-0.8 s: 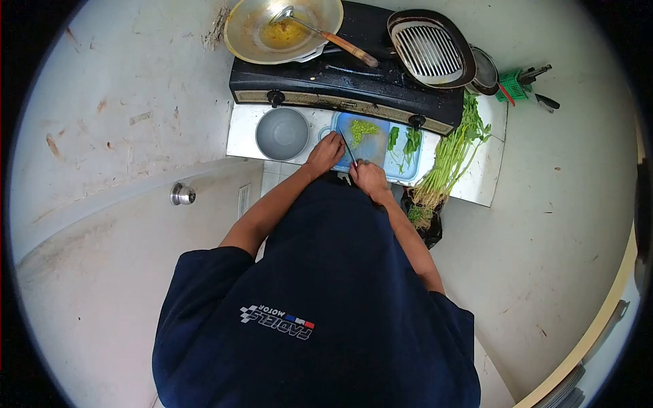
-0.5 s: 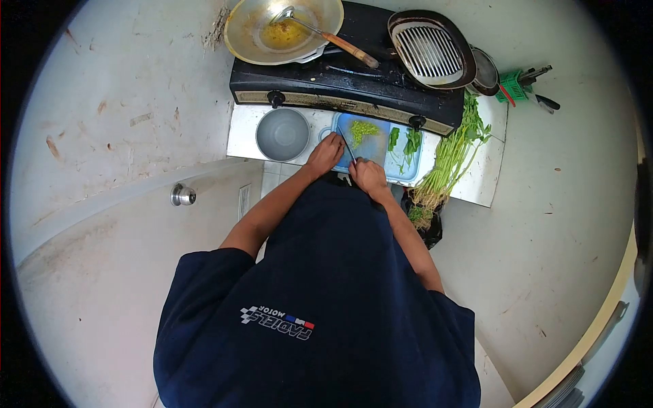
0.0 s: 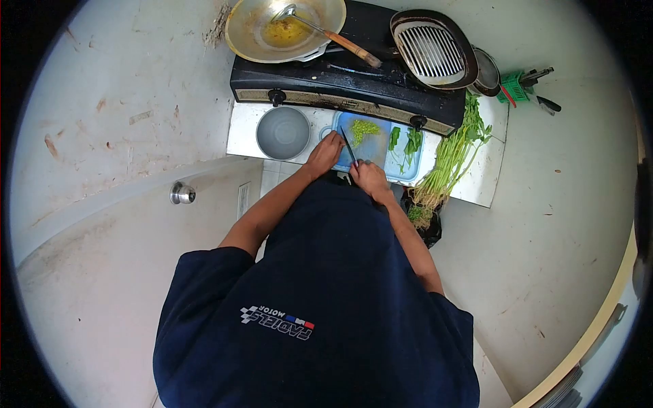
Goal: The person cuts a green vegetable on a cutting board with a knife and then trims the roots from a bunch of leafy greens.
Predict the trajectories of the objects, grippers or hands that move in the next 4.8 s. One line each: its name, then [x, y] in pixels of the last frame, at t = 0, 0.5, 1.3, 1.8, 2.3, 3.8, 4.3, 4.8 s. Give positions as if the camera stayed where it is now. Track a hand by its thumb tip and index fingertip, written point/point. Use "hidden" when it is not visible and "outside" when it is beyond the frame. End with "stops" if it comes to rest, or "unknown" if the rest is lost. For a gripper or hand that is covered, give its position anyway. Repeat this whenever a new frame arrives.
red-handled kitchen knife: [350, 151] [350, 151] [349, 150] [351, 148] [350, 150] [356, 150] [352, 155] [366, 151]
left hand: [341, 144]/[342, 144] [342, 145]/[341, 143] [341, 145]/[341, 143] [342, 145]/[341, 143] [344, 146]/[344, 144] [342, 146]/[342, 144] [340, 145]/[341, 134] [349, 158]/[368, 142]
right hand: [352, 166]/[360, 169] [353, 168]/[361, 172] [351, 164]/[359, 168] [353, 164]/[360, 168] [352, 164]/[360, 169] [357, 164]/[366, 167] [354, 166]/[364, 166] [369, 165]/[381, 162]

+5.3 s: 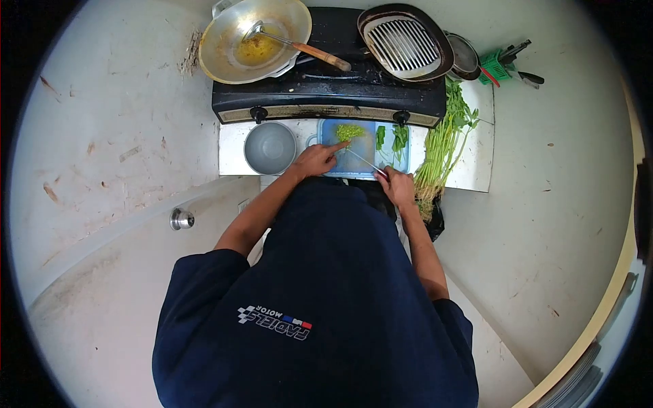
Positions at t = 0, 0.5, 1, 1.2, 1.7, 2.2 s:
red-handled kitchen knife: [368, 163] [362, 149] [358, 146] [360, 146] [373, 163] [398, 180]
left hand: [334, 160]/[349, 140] [331, 167]/[340, 144] [326, 160]/[328, 138] [331, 163]/[337, 139] [335, 154]/[339, 136] [363, 155]/[367, 146]
right hand: [376, 175]/[385, 173] [371, 156]/[378, 152] [369, 155]/[375, 150] [370, 157]/[375, 148] [383, 178]/[390, 171] [400, 194]/[407, 191]

